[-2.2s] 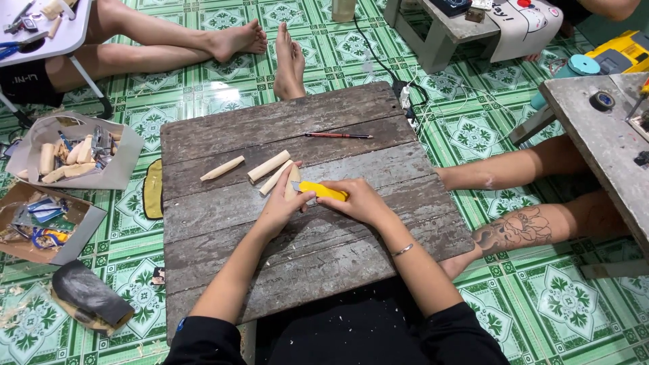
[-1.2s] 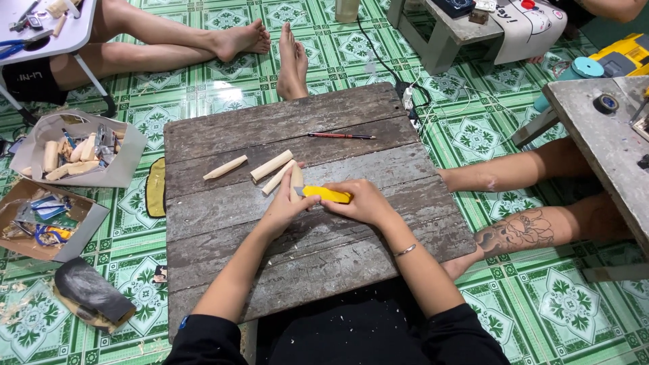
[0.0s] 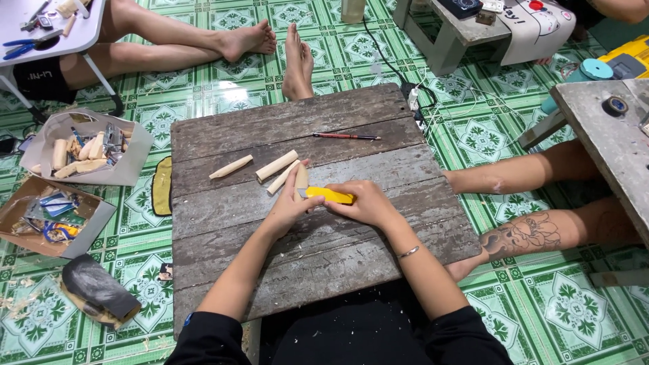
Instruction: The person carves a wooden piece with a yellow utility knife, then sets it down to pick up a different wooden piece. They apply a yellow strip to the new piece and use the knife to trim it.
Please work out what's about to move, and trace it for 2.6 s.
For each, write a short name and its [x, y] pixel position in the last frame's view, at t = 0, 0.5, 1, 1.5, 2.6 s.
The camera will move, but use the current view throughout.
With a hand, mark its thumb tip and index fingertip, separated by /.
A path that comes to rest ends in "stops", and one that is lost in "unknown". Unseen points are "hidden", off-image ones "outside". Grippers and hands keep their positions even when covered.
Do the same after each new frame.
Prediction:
tapered carved wooden piece: [301, 181] [298, 181] [300, 182] [296, 182] [291, 194]
left hand: [325, 198]/[306, 154] [320, 192]/[306, 161] [323, 196]/[308, 159] [320, 190]/[292, 158] [306, 194]/[286, 172]
right hand: [329, 206]/[327, 189] [327, 203]/[324, 186] [328, 204]/[326, 187] [327, 201]/[326, 186] [554, 106]/[555, 107]

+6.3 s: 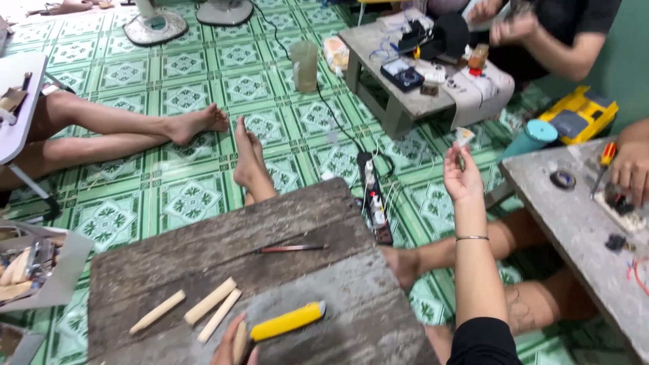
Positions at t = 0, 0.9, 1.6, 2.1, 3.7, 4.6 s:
yellow utility knife: [287, 321] [287, 321] [287, 321] [287, 321] [287, 321] [258, 339]
tapered carved wooden piece: [240, 342] [228, 335] [228, 336] [227, 336] [222, 325] [228, 324]
small white packet with orange spot: [463, 137] outside hidden hidden hidden hidden
left hand: [259, 348]/[241, 314] [243, 339]/[229, 306] [244, 338]/[230, 304] [245, 338]/[229, 305] [212, 324]/[213, 296] [219, 322]/[230, 290]
right hand: [462, 149]/[465, 146] outside outside unknown

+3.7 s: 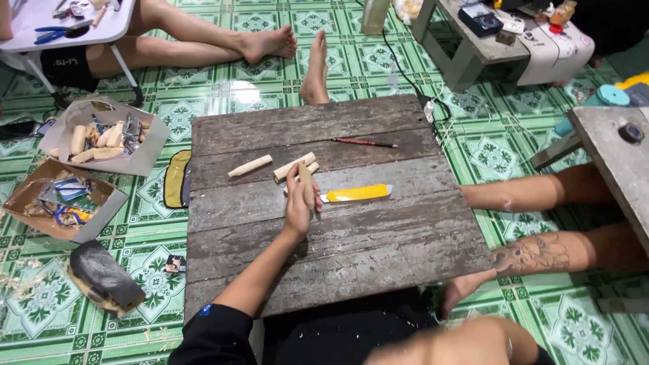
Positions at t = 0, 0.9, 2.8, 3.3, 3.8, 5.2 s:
yellow utility knife: [356, 194] [342, 194] [345, 198] [348, 196] [348, 198] [336, 194]
left hand: [301, 180]/[301, 162] [307, 179]/[314, 162] [332, 197]/[326, 172] [335, 198]/[327, 170] [333, 198]/[326, 171] [329, 199]/[313, 156]
right hand: [504, 343]/[476, 351] [337, 202]/[332, 185] [414, 256]/[360, 259] unknown

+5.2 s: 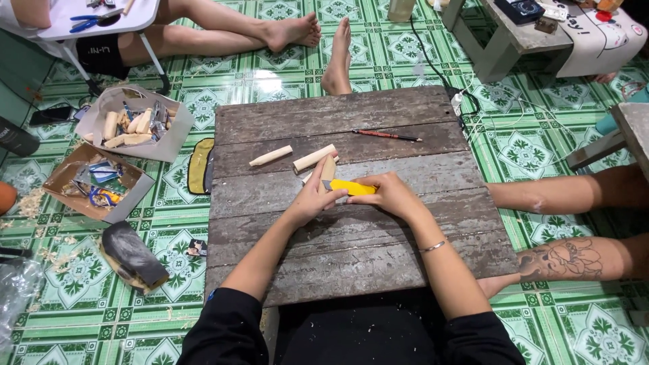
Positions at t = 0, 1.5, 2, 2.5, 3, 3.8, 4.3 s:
left hand: [348, 193]/[334, 148] [343, 190]/[328, 152] [339, 181]/[325, 151] [343, 185]/[324, 147] [341, 175]/[320, 150] [342, 177]/[328, 155] [345, 179]/[333, 156]
right hand: [352, 203]/[352, 185] [347, 197]/[348, 183] [346, 190]/[347, 176] stops

